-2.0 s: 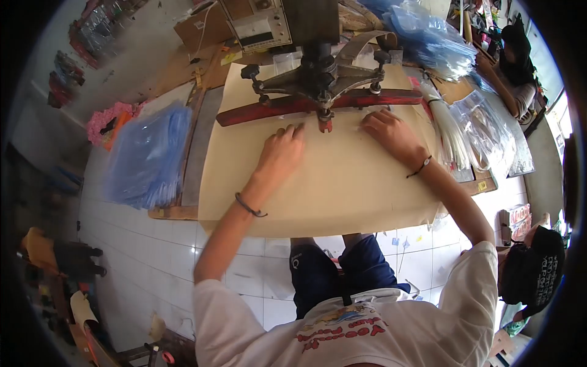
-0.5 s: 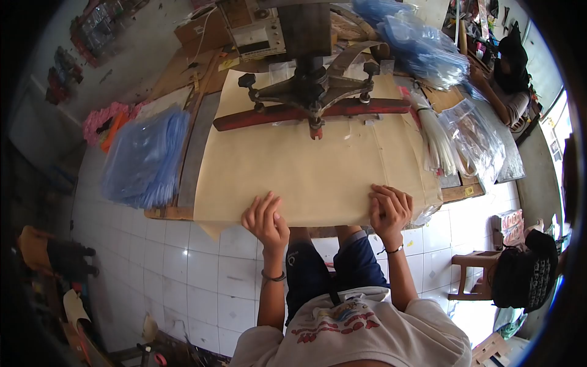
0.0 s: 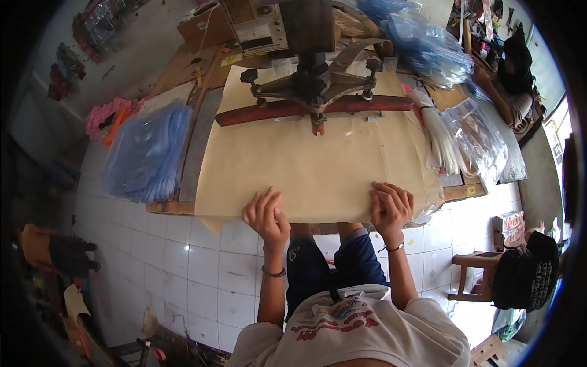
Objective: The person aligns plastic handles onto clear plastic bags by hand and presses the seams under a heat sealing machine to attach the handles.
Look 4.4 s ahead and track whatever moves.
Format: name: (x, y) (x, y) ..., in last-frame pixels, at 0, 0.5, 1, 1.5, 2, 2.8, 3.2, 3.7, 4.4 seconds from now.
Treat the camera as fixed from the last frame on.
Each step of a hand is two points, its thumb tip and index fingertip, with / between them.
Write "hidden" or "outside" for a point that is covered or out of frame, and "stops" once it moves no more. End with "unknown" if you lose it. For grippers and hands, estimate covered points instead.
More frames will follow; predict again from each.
right hand: (377, 194)/(375, 194) (377, 199)/(375, 195) (376, 202)/(374, 196) (376, 201)/(375, 197) (376, 202)/(375, 196) (377, 202)/(375, 197) (376, 203)/(375, 198) (375, 202)/(375, 197) (377, 209)/(376, 203)

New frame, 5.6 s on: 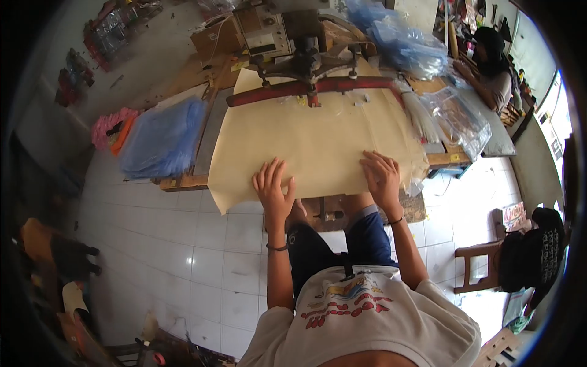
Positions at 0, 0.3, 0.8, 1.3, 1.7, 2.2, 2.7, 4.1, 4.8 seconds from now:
clear plastic bag with handle: (325, 98) (325, 98) (325, 98) (322, 99) (321, 101) (320, 98) (320, 99) (317, 101) (299, 102)
left hand: (291, 178)/(283, 162) (291, 176)/(282, 159) (288, 166)/(284, 157) (302, 118)/(300, 115) (297, 115)/(298, 104) (300, 115)/(303, 104) (303, 114)/(303, 103) (303, 115)/(302, 111) (296, 114)/(288, 104)
right hand: (367, 169)/(364, 163) (370, 133)/(366, 123) (358, 112)/(366, 111) (345, 109)/(354, 110) (345, 116)/(349, 108) (345, 118)/(351, 100) (342, 118)/(346, 95) (337, 115)/(342, 99) (332, 118)/(330, 102)

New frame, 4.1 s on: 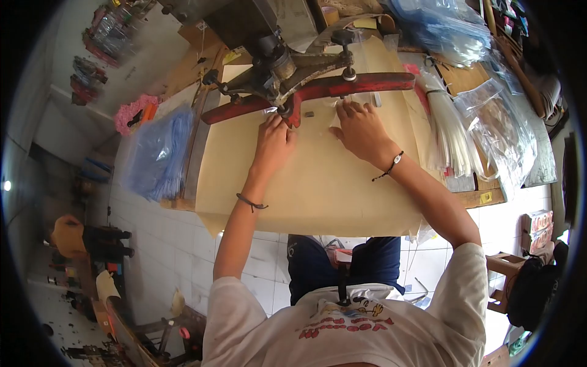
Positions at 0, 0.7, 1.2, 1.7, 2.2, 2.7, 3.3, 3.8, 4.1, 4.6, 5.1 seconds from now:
clear plastic bag with handle: (310, 106) (287, 109) (285, 108) (276, 107) (269, 109) (262, 115) (259, 117) (253, 119) (247, 123) (242, 132) (247, 127)
left hand: (289, 131)/(288, 124) (281, 128)/(273, 114) (278, 127)/(277, 124) (273, 127)/(271, 121) (271, 131)/(259, 117) (274, 145)/(259, 131) (276, 145)/(258, 131) (276, 144)/(253, 132) (271, 150)/(258, 142) (277, 158)/(266, 150) (275, 160)/(257, 143)
right hand: (333, 129)/(341, 103) (324, 136)/(323, 111) (326, 128)/(326, 112) (310, 120)/(314, 101) (299, 132)/(296, 113) (297, 128)/(292, 116) (286, 124)/(286, 113) (276, 125)/(283, 103) (273, 132)/(279, 109) (271, 137)/(273, 109) (276, 143)/(271, 130)

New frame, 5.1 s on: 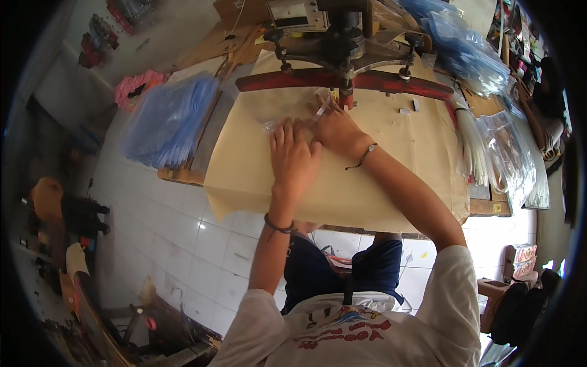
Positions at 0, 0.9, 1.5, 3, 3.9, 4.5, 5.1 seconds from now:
clear plastic bag with handle: (283, 105) (279, 99) (277, 101) (273, 119) (261, 116) (262, 136) (266, 172)
left hand: (314, 140)/(296, 120) (299, 128)/(275, 106) (297, 129)/(277, 109) (273, 170)/(260, 145) (268, 157)/(252, 142) (293, 175)/(275, 156) (346, 204)/(329, 178)
right hand: (311, 127)/(307, 113) (304, 114)/(324, 90) (303, 115)/(327, 90) (296, 146)/(302, 128) (303, 133)/(317, 104) (302, 133)/(318, 103) (299, 140)/(293, 122)

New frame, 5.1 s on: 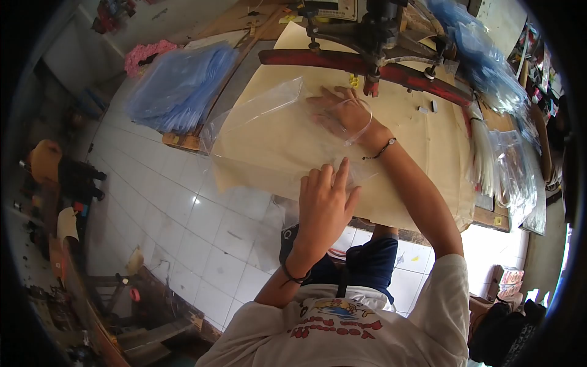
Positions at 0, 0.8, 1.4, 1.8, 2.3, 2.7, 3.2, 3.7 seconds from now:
clear plastic bag with handle: (280, 147) (294, 164) (315, 179) (316, 175) (310, 173) (308, 182) (325, 187) (315, 203)
left hand: (359, 190)/(345, 161) (362, 205)/(361, 171) (257, 133)/(250, 131) (249, 132)/(248, 140) (234, 136)/(237, 139) (214, 161)/(218, 156) (258, 178)/(247, 152) (247, 177)/(246, 165)
right hand: (317, 120)/(313, 101) (325, 139)/(310, 135) (325, 125)/(326, 142) (339, 105)/(342, 136) (344, 138)/(353, 137) (338, 136)/(354, 145) (350, 121)/(349, 121) (377, 170)/(374, 157)

